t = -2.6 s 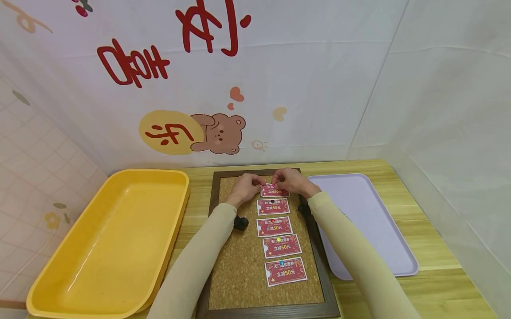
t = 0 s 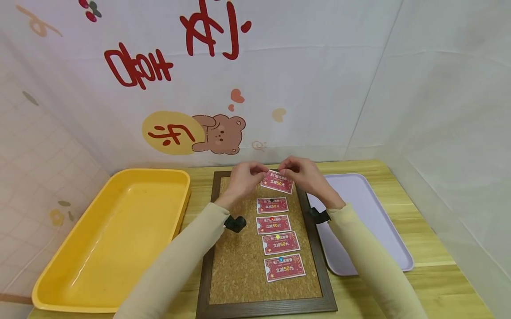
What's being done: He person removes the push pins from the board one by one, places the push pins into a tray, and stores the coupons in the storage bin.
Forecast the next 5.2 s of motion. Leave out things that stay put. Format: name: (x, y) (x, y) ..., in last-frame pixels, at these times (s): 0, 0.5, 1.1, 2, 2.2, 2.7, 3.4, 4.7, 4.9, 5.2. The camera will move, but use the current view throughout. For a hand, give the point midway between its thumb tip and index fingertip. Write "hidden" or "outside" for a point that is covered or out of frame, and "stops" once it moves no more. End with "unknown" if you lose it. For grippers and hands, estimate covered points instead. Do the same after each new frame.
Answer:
red paper coupon: (277, 182) (275, 179) (257, 183) (208, 185) (196, 184) (172, 185) (158, 188) (154, 203) (154, 205) (155, 207)
pink push pin: (280, 171) (284, 170) (299, 170) (321, 174) (324, 175) (330, 179) (334, 185) (329, 195) (327, 196) (326, 198)
left hand: (266, 173) (263, 170) (243, 173) (192, 174) (179, 175) (153, 178) (139, 181) (136, 195) (137, 198) (137, 202)
right hand: (279, 171) (285, 170) (301, 170) (324, 175) (326, 177) (332, 180) (337, 186) (332, 196) (331, 198) (329, 199)

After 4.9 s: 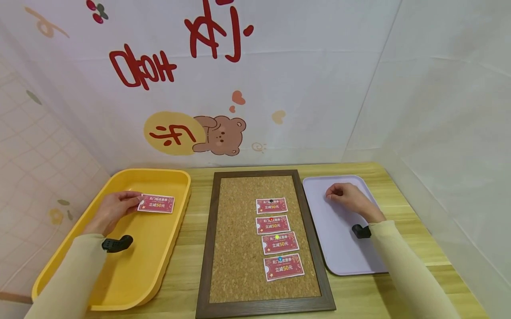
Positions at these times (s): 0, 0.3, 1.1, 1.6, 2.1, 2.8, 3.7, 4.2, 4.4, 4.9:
left hand: (138, 197) (138, 201) (138, 186) (170, 180) (209, 190) (246, 198) (255, 197) (258, 202) stops
right hand: (330, 198) (328, 200) (330, 197) (313, 195) (297, 196) (280, 197) (272, 198) stops

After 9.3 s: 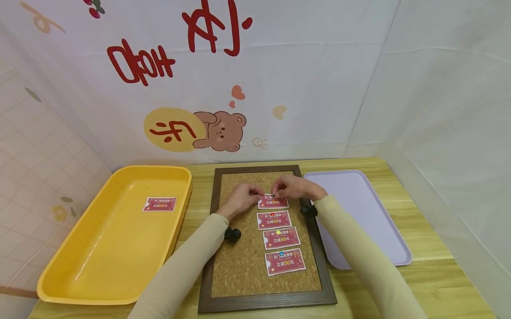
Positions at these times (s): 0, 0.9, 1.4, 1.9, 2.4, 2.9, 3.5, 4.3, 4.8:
red paper coupon: (273, 202) (271, 198) (268, 196) (264, 196) (250, 197) (229, 196) (201, 192) (166, 197) (156, 204)
black push pin: (274, 195) (276, 188) (282, 185) (290, 183) (301, 182) (314, 182) (323, 187) (330, 190) (332, 194)
left hand: (262, 197) (259, 190) (256, 186) (250, 185) (235, 185) (214, 185) (184, 181) (150, 188) (142, 194)
right hand: (275, 196) (276, 189) (283, 185) (292, 184) (303, 183) (317, 183) (327, 189) (333, 191) (335, 196)

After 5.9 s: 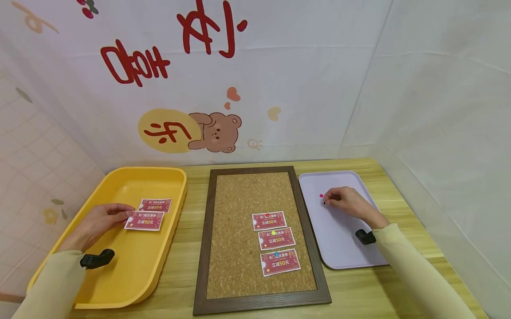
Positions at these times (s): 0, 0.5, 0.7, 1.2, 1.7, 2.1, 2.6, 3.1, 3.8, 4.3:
left hand: (128, 214) (129, 217) (129, 217) (124, 207) (139, 195) (159, 194) (190, 197) (223, 205) (250, 213) (254, 213)
right hand: (328, 204) (328, 205) (327, 205) (330, 201) (324, 196) (316, 195) (302, 199) (288, 205) (277, 210) (272, 212)

